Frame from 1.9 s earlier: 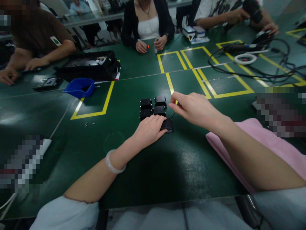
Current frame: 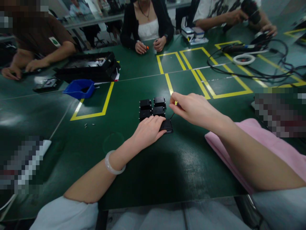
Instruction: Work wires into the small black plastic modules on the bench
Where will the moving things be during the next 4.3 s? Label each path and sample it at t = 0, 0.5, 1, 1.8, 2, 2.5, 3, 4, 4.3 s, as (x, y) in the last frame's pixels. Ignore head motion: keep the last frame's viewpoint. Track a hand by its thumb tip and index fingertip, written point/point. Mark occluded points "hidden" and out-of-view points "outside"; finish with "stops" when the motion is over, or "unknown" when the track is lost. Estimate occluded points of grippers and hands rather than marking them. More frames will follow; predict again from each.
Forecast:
small screwdriver with dark handle: (177, 108) (176, 107) (177, 108) (178, 107) (177, 106) (178, 106) (180, 106) (183, 103) (187, 88)
left hand: (165, 131)/(165, 121) (165, 131)/(165, 121) (165, 131)/(166, 121) (169, 123)/(168, 117) (171, 121)/(167, 117) (171, 119)/(169, 118) (170, 120)/(169, 121) (170, 120)/(169, 121) (152, 113)/(150, 114)
right hand: (173, 106)/(172, 104) (172, 106)/(170, 101) (173, 106)/(172, 104) (175, 105)/(171, 100) (176, 106)/(171, 101) (178, 107)/(172, 101) (177, 104)/(174, 101) (179, 97)/(176, 96) (184, 78)/(187, 82)

